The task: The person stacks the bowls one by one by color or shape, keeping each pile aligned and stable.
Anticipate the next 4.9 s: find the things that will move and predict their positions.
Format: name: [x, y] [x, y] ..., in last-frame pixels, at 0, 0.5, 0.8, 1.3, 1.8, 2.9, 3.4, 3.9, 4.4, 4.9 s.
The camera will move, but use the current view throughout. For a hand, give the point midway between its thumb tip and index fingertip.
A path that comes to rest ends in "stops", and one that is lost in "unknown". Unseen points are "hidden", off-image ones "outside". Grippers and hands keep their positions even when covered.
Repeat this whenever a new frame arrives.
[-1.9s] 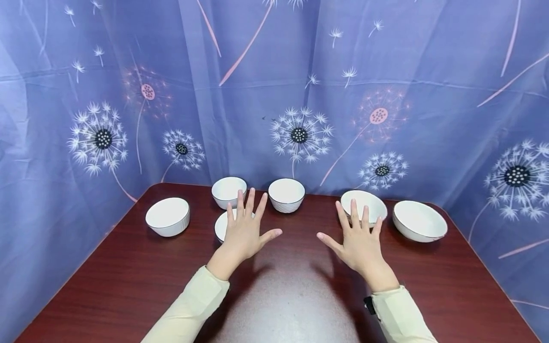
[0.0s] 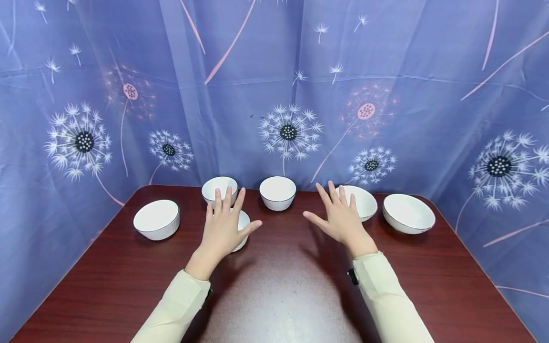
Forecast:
left hand: [255, 206] [238, 202] [224, 203] [216, 208] [212, 215] [213, 228] stops
right hand: [314, 198] [305, 183] [300, 179] [296, 180] [295, 185] [296, 190] [297, 189] [297, 189] stops

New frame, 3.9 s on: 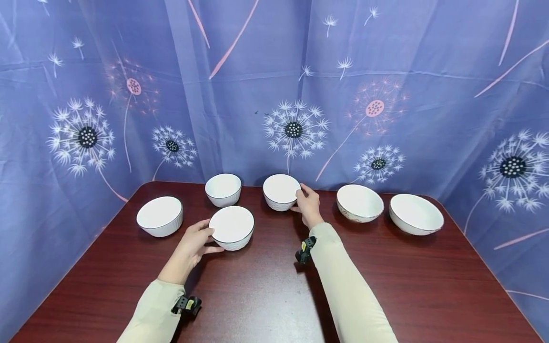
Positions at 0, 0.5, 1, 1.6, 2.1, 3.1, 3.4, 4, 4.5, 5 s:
small white bowl with dark rim: [281, 191] [282, 194] [284, 196] [285, 200] [284, 207] [279, 225] [277, 230] [274, 235] stops
small white bowl with dark rim: [232, 228] [231, 228] [231, 228] [231, 229] [230, 228] [231, 228] [231, 229] [228, 226] [225, 219] [225, 216]
left hand: [216, 226] [216, 226] [216, 226] [216, 226] [216, 226] [216, 227] [217, 227] [213, 225] [208, 218] [209, 213]
right hand: [302, 188] [303, 189] [305, 190] [306, 195] [306, 200] [300, 216] [298, 220] [295, 223] stops

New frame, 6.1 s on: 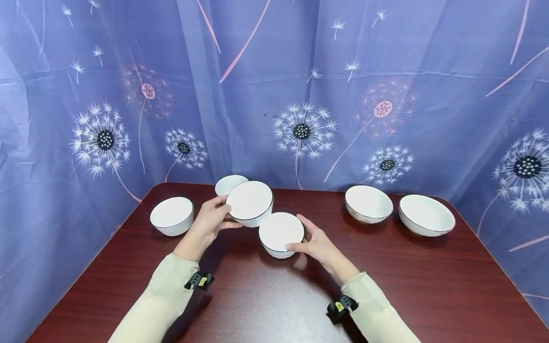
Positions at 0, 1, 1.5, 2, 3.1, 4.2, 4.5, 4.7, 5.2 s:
small white bowl with dark rim: [281, 235] [282, 238] [282, 242] [282, 247] [282, 250] stops
small white bowl with dark rim: [250, 204] [272, 212] [279, 218] [282, 223] [283, 227] stops
left hand: [235, 202] [256, 206] [263, 209] [267, 211] [268, 214] [261, 216] [257, 214] [250, 212] [213, 198]

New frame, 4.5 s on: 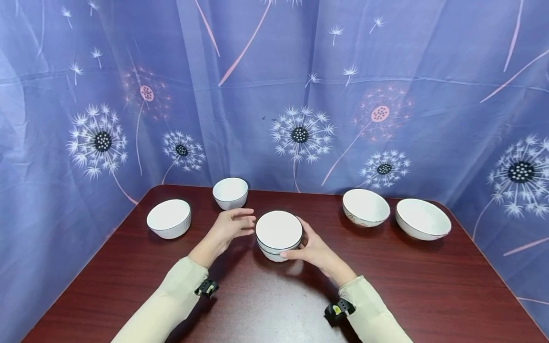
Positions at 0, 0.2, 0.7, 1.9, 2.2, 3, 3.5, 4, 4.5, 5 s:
small white bowl with dark rim: [169, 218] [169, 218] [169, 218] [169, 218] [169, 220] [171, 221] [173, 221] [175, 219] [178, 215] [184, 212]
left hand: [255, 217] [247, 214] [210, 201] [147, 213] [150, 219] [163, 226] [161, 228] [164, 224] [165, 220] [168, 215]

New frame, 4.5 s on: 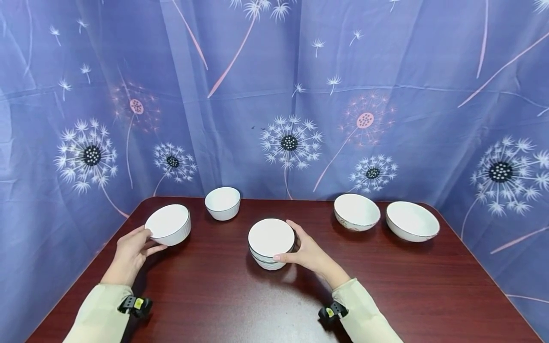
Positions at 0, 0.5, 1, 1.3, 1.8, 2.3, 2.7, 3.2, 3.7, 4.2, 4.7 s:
small white bowl with dark rim: [168, 225] [174, 221] [182, 217] [189, 214] [199, 211] [208, 208] [218, 207] [228, 206] [241, 206] [252, 210] [261, 215]
left hand: [156, 231] [159, 226] [168, 221] [174, 218] [184, 213] [193, 210] [204, 208] [212, 205] [225, 203] [238, 206] [245, 210]

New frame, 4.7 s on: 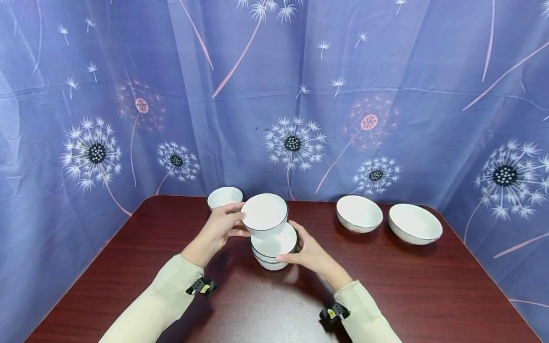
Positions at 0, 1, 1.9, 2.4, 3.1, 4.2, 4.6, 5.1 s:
small white bowl with dark rim: [264, 215] [272, 225] [275, 232] stops
left hand: [248, 210] [255, 216] [259, 219] [250, 217] [247, 216] [213, 194] [209, 194] [214, 202]

